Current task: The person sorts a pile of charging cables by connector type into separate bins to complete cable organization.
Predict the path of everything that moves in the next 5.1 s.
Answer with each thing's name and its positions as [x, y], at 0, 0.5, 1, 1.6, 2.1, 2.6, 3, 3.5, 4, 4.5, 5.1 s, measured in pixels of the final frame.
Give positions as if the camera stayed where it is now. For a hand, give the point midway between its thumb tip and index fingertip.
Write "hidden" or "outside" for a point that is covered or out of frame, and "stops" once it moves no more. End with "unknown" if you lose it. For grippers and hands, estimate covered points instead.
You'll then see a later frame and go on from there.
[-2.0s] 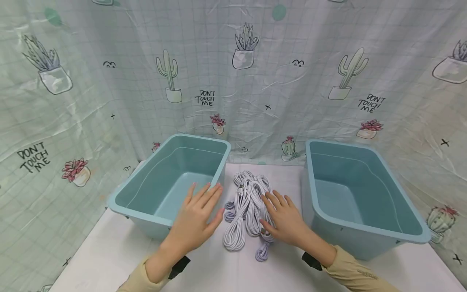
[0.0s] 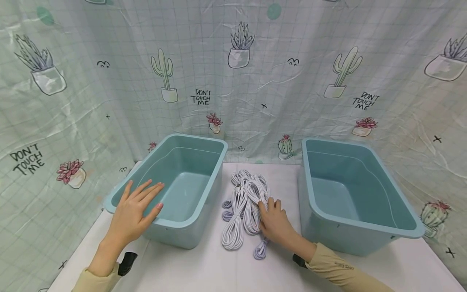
white coiled charging cable: [261, 203] [265, 201] [273, 194] [294, 175] [317, 171] [349, 165] [362, 159] [365, 152] [357, 149] [350, 193] [325, 198]
right hand: [261, 213] [266, 207] [275, 195] [298, 182] [321, 181] [355, 171] [367, 164] [369, 156] [361, 153] [353, 166] [352, 149]

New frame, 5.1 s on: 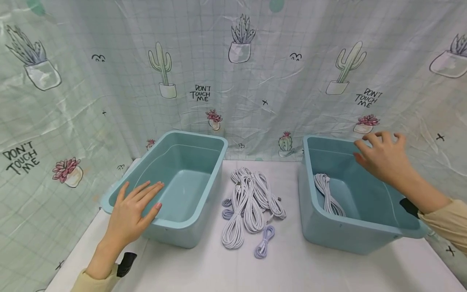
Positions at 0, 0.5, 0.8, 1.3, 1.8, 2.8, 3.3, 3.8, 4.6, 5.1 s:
right hand: [356, 148] [344, 146] [327, 144] [302, 146] [280, 167] [258, 182] [242, 201] [236, 215] [230, 219] [229, 216]

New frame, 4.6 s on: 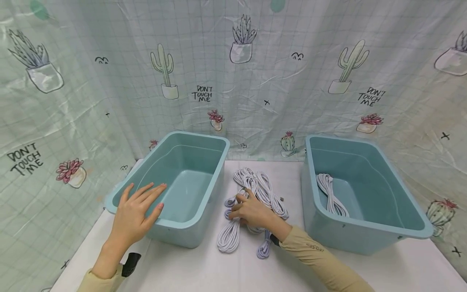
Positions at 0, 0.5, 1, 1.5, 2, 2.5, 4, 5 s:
white coiled charging cable: [237, 217] [237, 214] [241, 211] [245, 207] [248, 203] [252, 198] [320, 165] [372, 159]
right hand: [233, 219] [231, 216] [235, 215] [240, 212] [242, 207] [245, 202] [309, 169] [353, 163]

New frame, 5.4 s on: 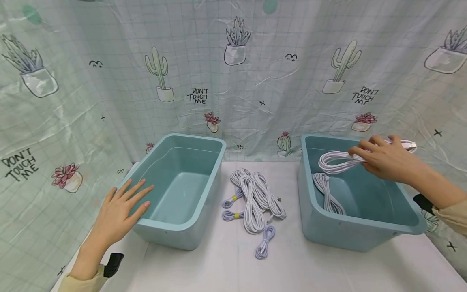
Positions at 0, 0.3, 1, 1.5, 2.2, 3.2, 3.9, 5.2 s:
white coiled charging cable: [366, 155] [360, 157] [350, 158] [324, 182] stops
right hand: [352, 161] [352, 163] [340, 161] [346, 155] [341, 155] [314, 157] [283, 164] [247, 197]

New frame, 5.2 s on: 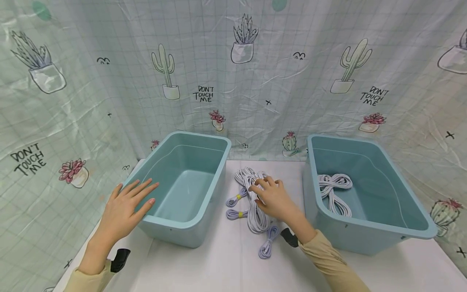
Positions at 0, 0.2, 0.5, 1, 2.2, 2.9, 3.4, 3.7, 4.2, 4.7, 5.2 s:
white coiled charging cable: [255, 202] [255, 202] [255, 202] [254, 202] [251, 200] [254, 199] [257, 194] [256, 193] [253, 181] [259, 165] [281, 152]
right hand: [252, 196] [254, 200] [256, 202] [255, 205] [240, 208] [242, 206] [246, 200] [244, 199] [240, 187] [245, 172] [267, 161]

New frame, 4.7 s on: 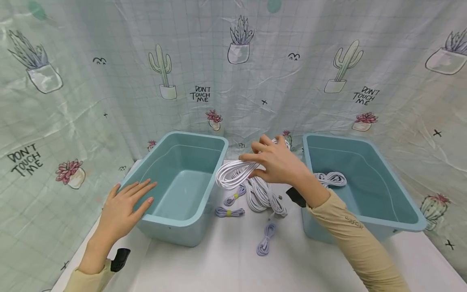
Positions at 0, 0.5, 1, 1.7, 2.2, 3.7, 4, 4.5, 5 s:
white coiled charging cable: [257, 162] [278, 150] [307, 147] [349, 154] [355, 157] [334, 186] stops
right hand: [243, 170] [264, 159] [294, 155] [337, 161] [348, 162] [342, 156] [342, 156] [331, 154] [312, 155]

